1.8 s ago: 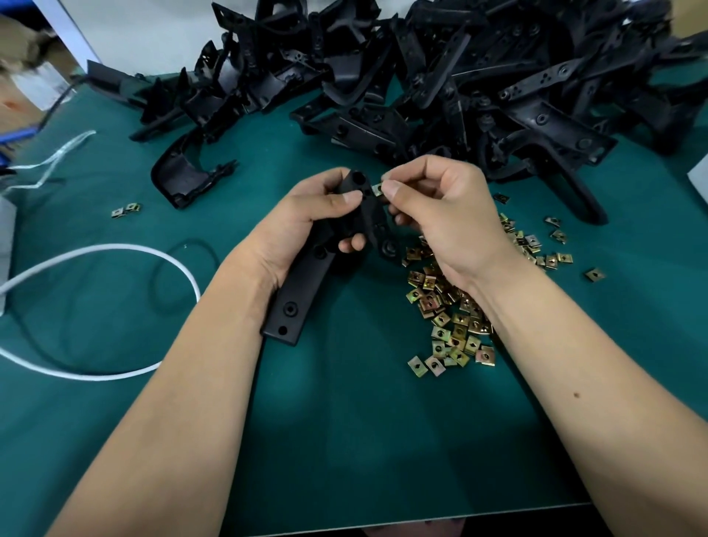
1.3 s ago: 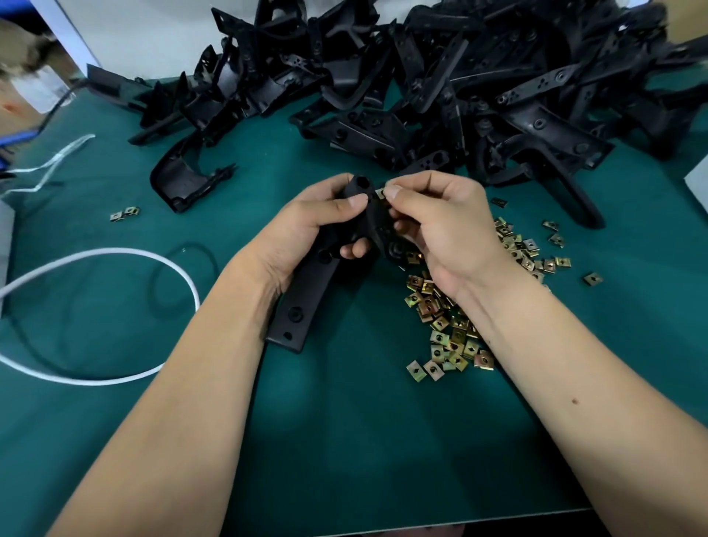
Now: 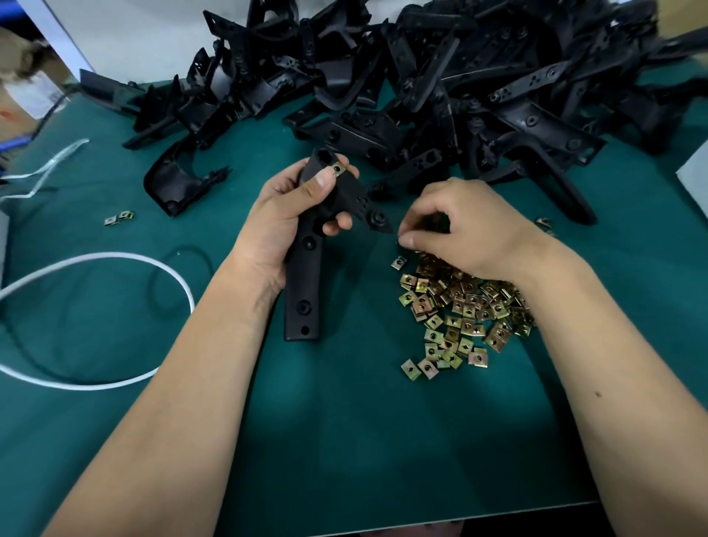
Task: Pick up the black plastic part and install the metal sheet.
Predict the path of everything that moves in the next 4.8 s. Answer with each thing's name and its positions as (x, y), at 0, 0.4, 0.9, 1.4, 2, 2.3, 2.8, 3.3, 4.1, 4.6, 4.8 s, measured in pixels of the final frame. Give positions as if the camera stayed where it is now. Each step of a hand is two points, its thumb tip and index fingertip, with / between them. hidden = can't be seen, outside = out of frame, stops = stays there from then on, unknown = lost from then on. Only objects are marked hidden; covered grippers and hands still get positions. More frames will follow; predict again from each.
black plastic bracket: (310, 236) (307, 232) (308, 237) (303, 233) (309, 244) (310, 245) (317, 248) (318, 250) (325, 253) (335, 235) (335, 235)
brass metal clip: (337, 168) (331, 165) (330, 168) (321, 164) (336, 173) (336, 172) (344, 178) (349, 183) (357, 186) hidden hidden
brass metal clip: hidden (403, 224) (414, 201) (403, 206) (412, 196) (402, 206) (380, 201) (380, 207) (382, 214) (378, 194) (379, 196)
left hand: (333, 173)/(348, 172) (323, 171)/(334, 167) (337, 184)/(341, 173) (328, 178)/(329, 171) (351, 191)/(344, 181) (351, 194)/(343, 181) (362, 218)/(350, 203) (365, 222)/(355, 205) (375, 221)/(365, 198) (351, 178)/(354, 171) (352, 180)/(353, 167)
right hand: (400, 237)/(401, 238) (408, 224)/(397, 217) (398, 206)/(389, 198) (392, 215)/(387, 212) (401, 196)/(406, 203) (408, 203)/(396, 203) (393, 201)/(380, 197) (388, 205)/(386, 201) (382, 214)/(387, 197) (359, 203)/(376, 199) (360, 204)/(375, 200)

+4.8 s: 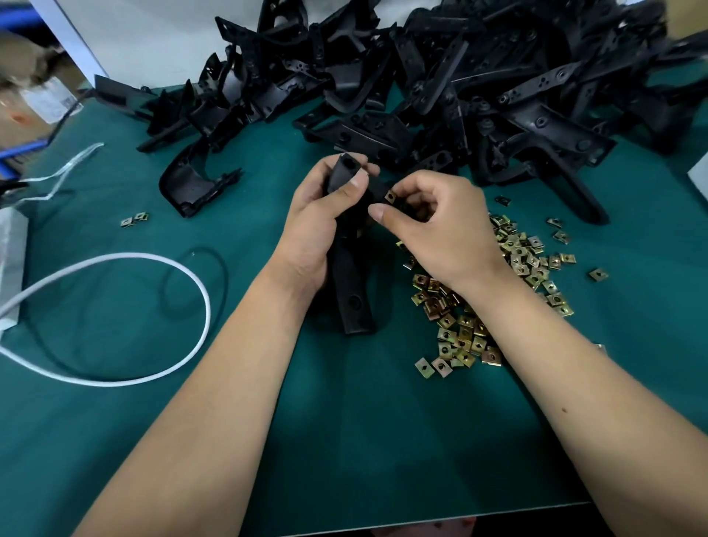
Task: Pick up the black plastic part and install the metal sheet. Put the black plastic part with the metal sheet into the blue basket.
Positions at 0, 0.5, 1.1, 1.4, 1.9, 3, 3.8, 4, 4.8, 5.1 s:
black plastic bracket: (347, 236) (345, 238) (348, 245) (397, 239) outside hidden hidden hidden hidden hidden
black plastic bracket: (190, 183) (190, 183) (190, 183) (190, 183) (190, 183) (190, 183) (190, 183) (190, 183) (279, 174) (294, 177)
left hand: (364, 181)/(365, 169) (361, 186)/(356, 169) (365, 191)/(360, 175) (421, 180)/(416, 165) outside outside (239, 183)/(231, 170) (159, 187)/(143, 189) (360, 191)/(348, 182) (338, 181)/(343, 179)
right hand: (372, 205)/(386, 201) (370, 205)/(391, 214) (366, 208)/(398, 231) (426, 195)/(464, 229) outside outside (303, 244)/(294, 213) (221, 227)/(196, 178) (351, 114)/(366, 167) (391, 231)/(400, 225)

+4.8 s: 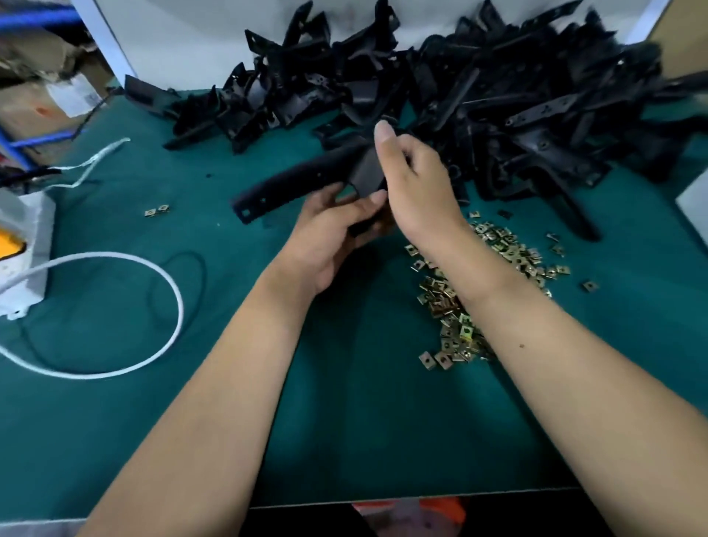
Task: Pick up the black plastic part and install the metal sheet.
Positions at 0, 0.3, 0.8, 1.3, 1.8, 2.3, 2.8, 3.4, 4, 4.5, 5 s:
black plastic bracket: (326, 172) (329, 176) (364, 183) (357, 184) (357, 183) (369, 179) (354, 184) (356, 181) (346, 184) (347, 187) (354, 185)
brass metal clip: hidden hidden (409, 199) (402, 199) (398, 201) (400, 213) (384, 201) (389, 202) (374, 204) (371, 220) (376, 222)
brass metal clip: hidden hidden hidden hidden hidden hidden hidden hidden hidden (415, 212) (412, 193)
left hand: (378, 197)/(367, 189) (358, 187)/(363, 185) (369, 178)/(385, 183) (375, 179)/(391, 182) (380, 184)/(389, 185) (390, 192)/(396, 193) (379, 182)/(385, 191) (381, 188)/(376, 190) (368, 179)/(375, 186) (372, 182)/(382, 188) (382, 190)/(389, 192)
right hand: (376, 127)/(387, 175) (404, 236)/(412, 231) (413, 197)/(411, 190) (402, 210)/(403, 192) (400, 208)/(406, 196) (400, 217)/(416, 194) (397, 206)/(390, 209) (398, 204)/(394, 215) (407, 263)/(421, 259) (423, 211)/(398, 203) (415, 203)/(417, 191)

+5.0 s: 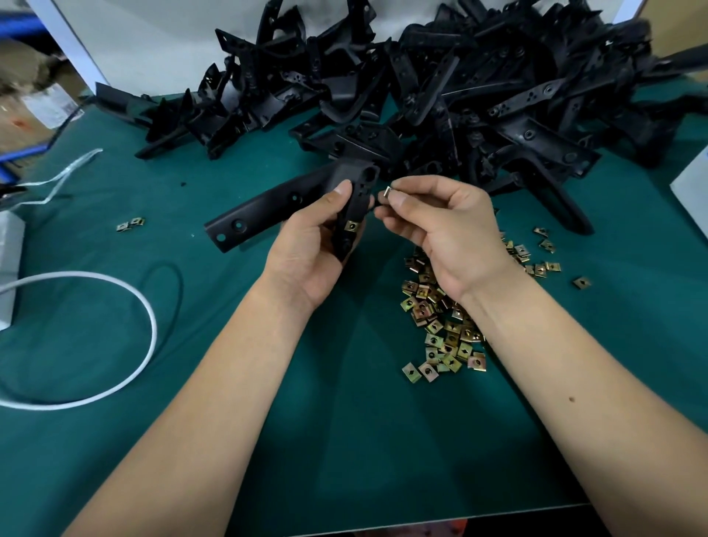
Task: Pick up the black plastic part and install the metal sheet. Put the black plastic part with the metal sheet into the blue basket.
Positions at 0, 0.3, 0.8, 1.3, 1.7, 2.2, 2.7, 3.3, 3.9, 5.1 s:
black plastic bracket: (305, 194) (310, 193) (315, 197) (318, 200) (324, 201) (324, 191) (326, 182) (414, 132) outside hidden
brass metal clip: (351, 226) (355, 228) (352, 231) (358, 235) (365, 238) (370, 225) (367, 224) hidden hidden hidden
left hand: (354, 191)/(362, 193) (359, 193)/(367, 196) (362, 193)/(364, 195) (369, 198)/(369, 201) (377, 201)/(378, 202) (376, 184)/(383, 198) (378, 183)/(368, 215) (494, 148)/(464, 197) outside outside
right hand: (390, 204)/(392, 191) (382, 207)/(384, 193) (381, 207)/(389, 185) (385, 211)/(400, 194) (384, 210)/(394, 191) (391, 194)/(393, 179) (400, 176)/(398, 178) (502, 155)/(504, 150) outside outside

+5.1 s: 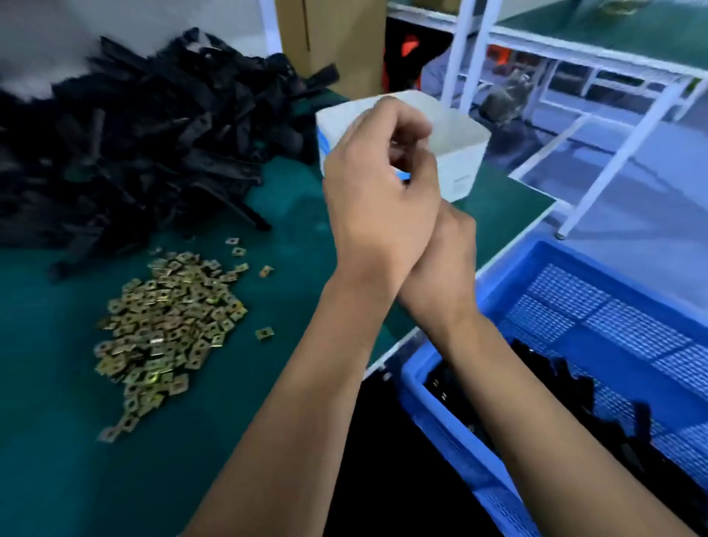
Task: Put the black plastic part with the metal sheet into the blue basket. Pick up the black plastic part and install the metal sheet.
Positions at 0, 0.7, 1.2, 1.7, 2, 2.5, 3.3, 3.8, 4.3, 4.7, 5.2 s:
black plastic bracket: hidden (50, 187) outside outside outside outside outside (31, 319) outside outside (7, 336)
brass metal clip: hidden hidden hidden hidden hidden (17, 287) (30, 270) (55, 255) (46, 266) (39, 275) (44, 278)
left hand: (410, 153)/(420, 142) outside outside outside outside outside outside outside/(1, 260) outside/(0, 286) outside/(11, 286) (11, 273)/(13, 286)
right hand: (386, 223)/(383, 209) (64, 249)/(29, 239) (27, 182)/(18, 177) (68, 344)/(82, 326) (24, 283)/(36, 283) (26, 284)/(21, 286) (38, 276)/(22, 277) (61, 259)/(55, 251) (27, 266)/(30, 270) (38, 270)/(39, 272) (41, 267)/(45, 278)

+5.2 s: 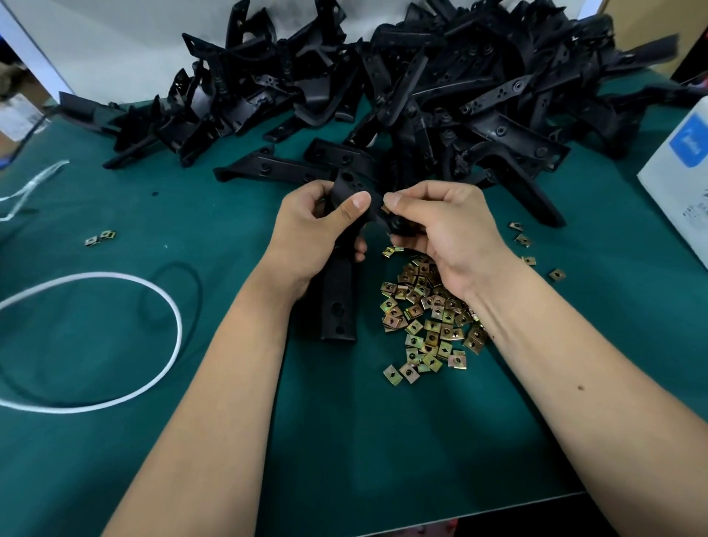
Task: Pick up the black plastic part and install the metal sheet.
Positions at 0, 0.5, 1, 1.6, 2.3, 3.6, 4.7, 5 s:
black plastic bracket: (342, 246) (343, 245) (315, 247) (332, 257) (337, 256) (339, 261) (334, 243) (332, 245)
brass metal clip: (386, 208) (378, 203) (383, 215) (389, 231) (394, 230) (393, 233) (374, 199) (372, 205)
brass metal clip: hidden hidden hidden (396, 192) (382, 193) (375, 201) (344, 179) (344, 183)
left hand: (364, 195)/(357, 206) (359, 190)/(348, 199) (336, 192)/(329, 201) (354, 197)/(361, 200) (359, 198)/(363, 195) (358, 199)/(359, 205) (340, 188)/(345, 171) (338, 190)/(346, 176)
right hand: (387, 198)/(388, 209) (401, 178)/(381, 202) (378, 261)/(386, 245) (405, 183)/(392, 196) (387, 184)/(375, 208) (383, 196)/(372, 214) (349, 205)/(367, 196) (347, 210)/(370, 213)

